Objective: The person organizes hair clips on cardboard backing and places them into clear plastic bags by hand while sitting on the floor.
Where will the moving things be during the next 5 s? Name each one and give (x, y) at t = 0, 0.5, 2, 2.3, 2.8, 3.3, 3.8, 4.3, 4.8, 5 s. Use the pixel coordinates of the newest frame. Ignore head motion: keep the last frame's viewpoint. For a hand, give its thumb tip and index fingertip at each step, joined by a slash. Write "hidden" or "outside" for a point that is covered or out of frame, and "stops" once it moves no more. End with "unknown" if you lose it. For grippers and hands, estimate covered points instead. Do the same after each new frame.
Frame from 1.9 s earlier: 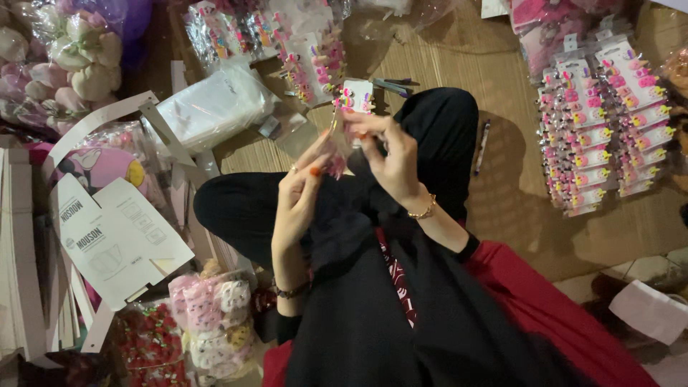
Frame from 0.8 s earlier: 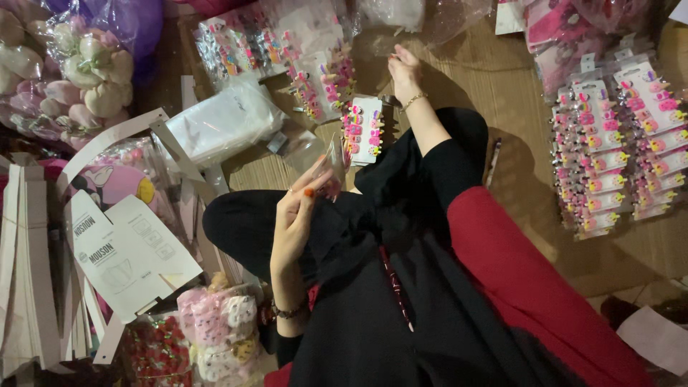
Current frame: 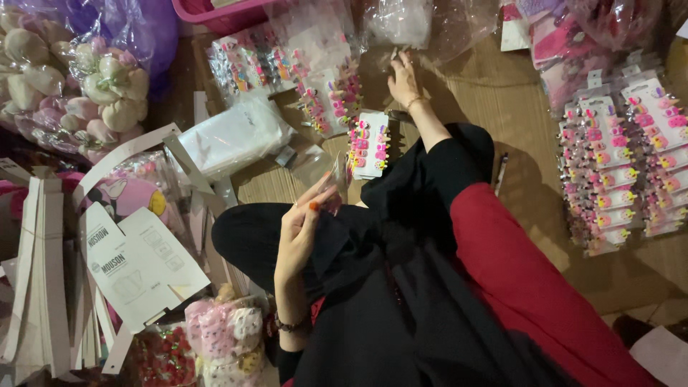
white card of pink hair clips: (370, 145) (370, 145) (393, 153) (389, 167) (401, 187) (410, 211) (398, 225) (390, 225) stops
clear plastic bag: (338, 183) (347, 180) (347, 228) (354, 235) (354, 255) (333, 260) (311, 254) (302, 252) (296, 253) (291, 255)
left hand: (315, 205)/(336, 189) (326, 199)/(348, 186) (342, 238)/(350, 221) (343, 241)/(357, 225) (343, 246)/(365, 223) (348, 242)/(362, 227) (361, 239)/(365, 219) (362, 244)/(369, 220) (360, 242)/(363, 224) (360, 238)/(357, 223)
right hand: (389, 76)/(387, 63) (367, 180)/(345, 141) (423, 149)/(443, 123) (419, 157)/(433, 139) (434, 173)/(440, 158) (431, 213)/(418, 190) (412, 211)/(403, 208) (404, 215)/(393, 217) (400, 213)/(388, 208) (399, 208)/(391, 204)

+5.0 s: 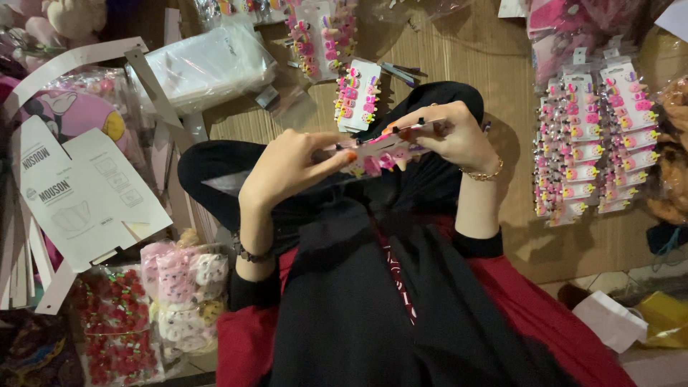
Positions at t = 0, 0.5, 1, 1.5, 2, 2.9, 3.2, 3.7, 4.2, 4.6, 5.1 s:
white card of pink hair clips: (384, 151) (372, 139) (350, 106) (333, 137) (317, 139) (324, 148) (330, 139) (333, 141) (344, 144) (356, 146) (354, 144)
clear plastic bag: (279, 172) (264, 152) (287, 97) (267, 120) (265, 120) (272, 117) (277, 101) (285, 100) (291, 93) (289, 91) (281, 90)
left hand: (357, 156)/(352, 148) (354, 117)/(319, 78) (260, 140)/(281, 139) (284, 125)/(257, 83) (296, 130)/(277, 85) (315, 139)/(294, 84) (325, 137)/(307, 75) (332, 110)/(314, 94) (331, 116)/(327, 83) (316, 109)/(310, 81) (316, 121)/(316, 77)
right hand: (398, 135)/(390, 128) (390, 132)/(387, 114) (368, 126)/(371, 121) (358, 150)/(351, 144) (355, 150)/(351, 137) (355, 154)/(360, 158) (365, 142)/(379, 162) (362, 150)/(374, 163) (370, 149)/(381, 165) (378, 147)/(391, 167) (382, 141)/(389, 159)

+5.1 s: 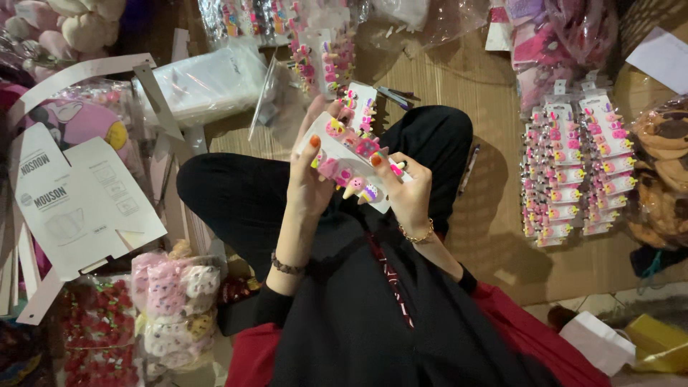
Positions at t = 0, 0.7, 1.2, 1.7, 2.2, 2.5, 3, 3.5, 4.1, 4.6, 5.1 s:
white card of pink hair clips: (349, 160) (338, 168) (334, 156) (336, 146) (328, 151) (327, 153) (330, 158) (331, 155) (331, 160) (328, 169) (317, 168)
clear plastic bag: (283, 108) (270, 112) (267, 109) (264, 108) (272, 106) (273, 110) (272, 111) (269, 98) (263, 95) (249, 114) (256, 108)
left hand: (315, 137)/(316, 97) (286, 152)/(302, 103) (313, 151)/(310, 101) (325, 146)/(299, 94) (320, 147)/(308, 89) (325, 139)/(308, 97) (337, 164)/(317, 102) (309, 135)/(306, 110) (329, 132)/(319, 124) (254, 145)/(233, 111) (267, 154)/(263, 118)
right hand: (375, 159)/(381, 176) (362, 170)/(380, 190) (364, 167)/(377, 171) (364, 159)/(368, 167) (359, 164)/(370, 172) (368, 169)/(370, 174) (368, 170)/(377, 174) (360, 169)/(368, 171) (352, 174)/(373, 196) (352, 180)/(373, 201) (335, 171)/(348, 185)

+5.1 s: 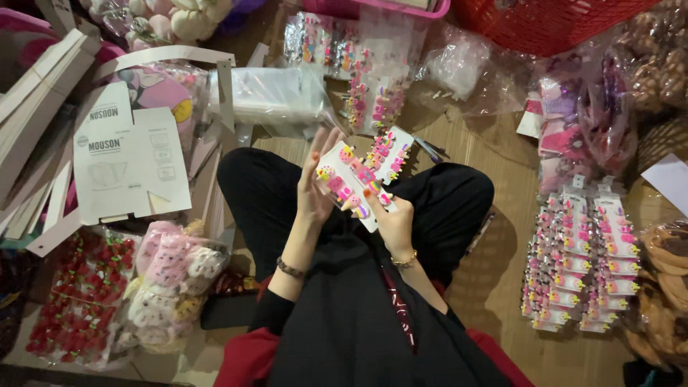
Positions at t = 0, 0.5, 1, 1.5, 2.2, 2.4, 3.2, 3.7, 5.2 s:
white card of pink hair clips: (354, 185) (360, 181) (380, 176) (391, 172) (374, 170) (372, 174) (373, 167) (361, 162) (368, 154)
clear plastic bag: (320, 118) (325, 115) (344, 123) (348, 131) (333, 126) (337, 131) (344, 131) (338, 130) (355, 135)
left hand: (317, 158)/(321, 129) (355, 158)/(341, 127) (385, 160)/(371, 123) (398, 163)/(397, 147) (395, 161)/(384, 148) (393, 171)/(384, 158) (394, 165)/(383, 155) (354, 152)/(350, 149) (396, 171)/(384, 166)
right hand: (367, 193)/(375, 209) (376, 191)/(385, 208) (397, 188)/(400, 207) (413, 192)/(417, 208) (393, 184)/(401, 202) (386, 186)/(395, 206) (389, 180)/(395, 189) (387, 191)/(386, 201) (374, 191)/(379, 187)

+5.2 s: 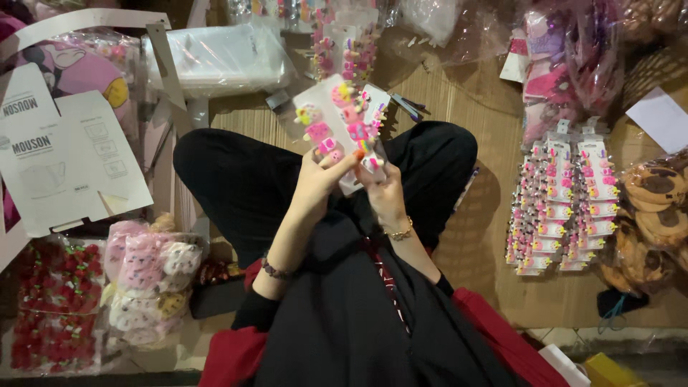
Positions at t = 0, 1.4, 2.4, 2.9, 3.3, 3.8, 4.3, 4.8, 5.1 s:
white card of pink hair clips: (338, 129) (328, 131) (316, 137) (218, 180) (215, 186) (227, 186) (237, 177) (248, 161) (258, 154)
clear plastic bag: (320, 108) (310, 111) (302, 126) (205, 175) (202, 183) (219, 184) (232, 179) (246, 163) (261, 162)
left hand: (369, 149)/(357, 143) (342, 121)/(330, 104) (338, 145)/(330, 127) (260, 183)/(240, 165) (274, 198)/(262, 187) (168, 175)/(176, 152) (185, 161)/(198, 156) (232, 138)/(217, 136) (245, 131)/(229, 130)
right hand: (350, 167)/(355, 162) (355, 164)/(361, 174) (342, 179)/(347, 177) (254, 206)/(265, 209) (263, 201)/(277, 211) (283, 207)/(296, 205) (286, 210)/(290, 210) (299, 199)/(301, 184) (304, 188)/(314, 189)

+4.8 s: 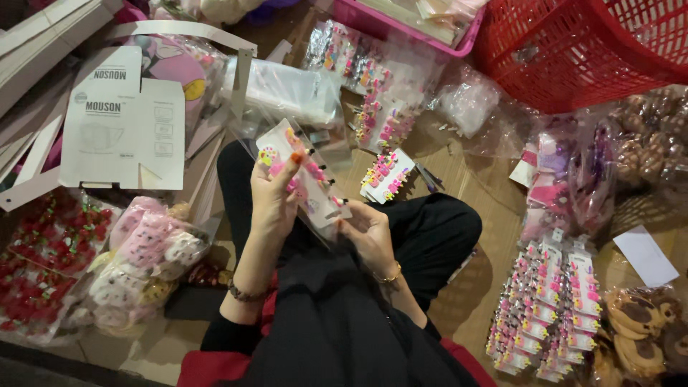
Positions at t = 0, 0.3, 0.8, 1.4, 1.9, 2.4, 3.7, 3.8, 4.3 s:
white card of pink hair clips: (301, 174) (311, 171) (317, 174) (319, 175) (310, 169) (311, 176) (336, 199) (349, 196) (387, 224)
clear plastic bag: (299, 175) (311, 178) (318, 183) (325, 190) (316, 185) (322, 198) (353, 206) (363, 206) (397, 220)
left hand: (301, 150)/(285, 146) (315, 147)/(298, 144) (325, 158)/(307, 150) (326, 152)/(316, 155) (315, 143)/(300, 148) (306, 149)/(269, 135) (289, 148)/(292, 156) (294, 147)/(283, 136) (392, 232)/(390, 214)
right hand: (331, 220)/(335, 208) (336, 213)/(344, 217) (340, 215)/(346, 224) (335, 216)/(351, 226) (331, 218)/(335, 220) (332, 224)/(338, 228) (407, 201)/(387, 203) (412, 200)/(392, 202) (434, 197)/(409, 191)

